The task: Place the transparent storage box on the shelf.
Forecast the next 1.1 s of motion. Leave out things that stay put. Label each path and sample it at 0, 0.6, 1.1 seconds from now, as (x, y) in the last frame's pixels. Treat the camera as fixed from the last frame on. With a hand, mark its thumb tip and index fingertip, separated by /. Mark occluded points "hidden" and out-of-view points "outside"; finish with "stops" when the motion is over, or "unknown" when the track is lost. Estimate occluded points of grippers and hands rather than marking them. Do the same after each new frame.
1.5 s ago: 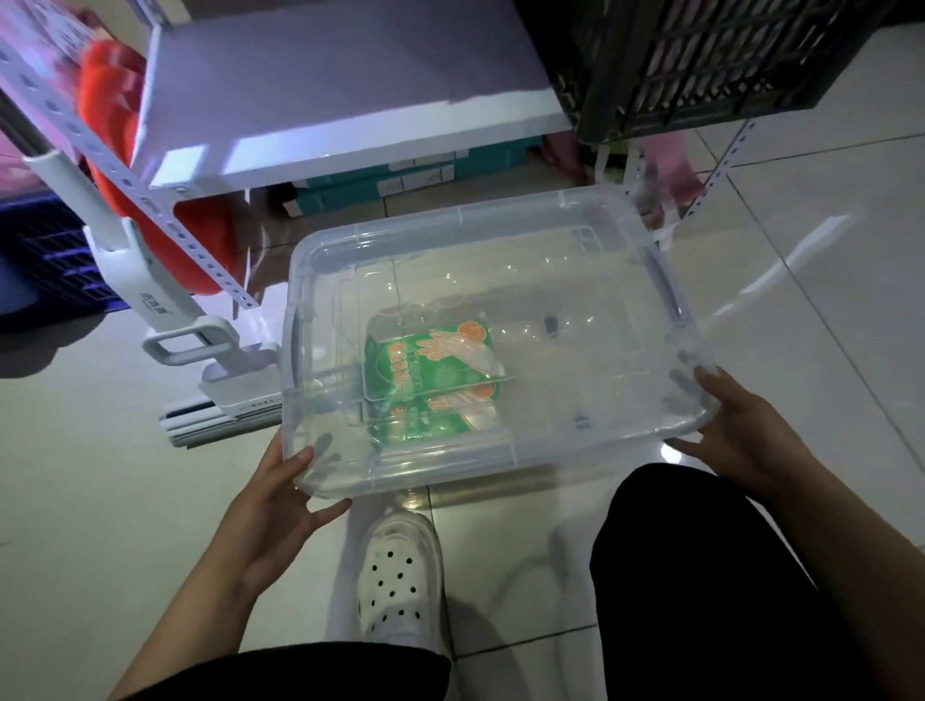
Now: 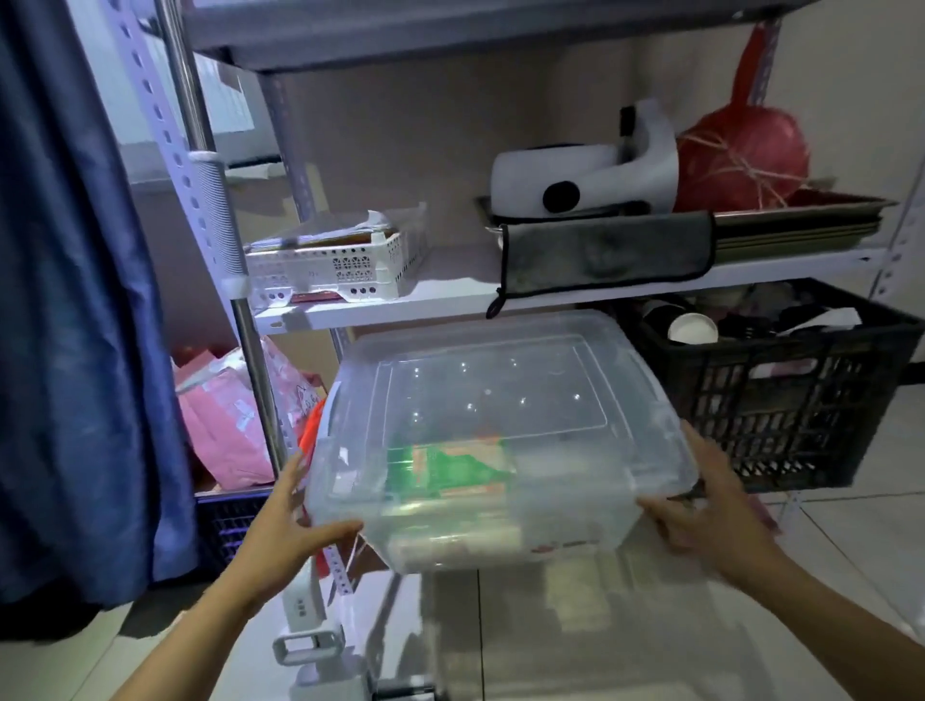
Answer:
transparent lidded storage box: (494, 437) (484, 399) (483, 389)
left hand: (363, 524)/(324, 440) (431, 415)/(420, 399) (429, 378)/(423, 350)
right hand: (637, 495)/(665, 421) (540, 435)/(537, 379) (529, 403)/(522, 347)

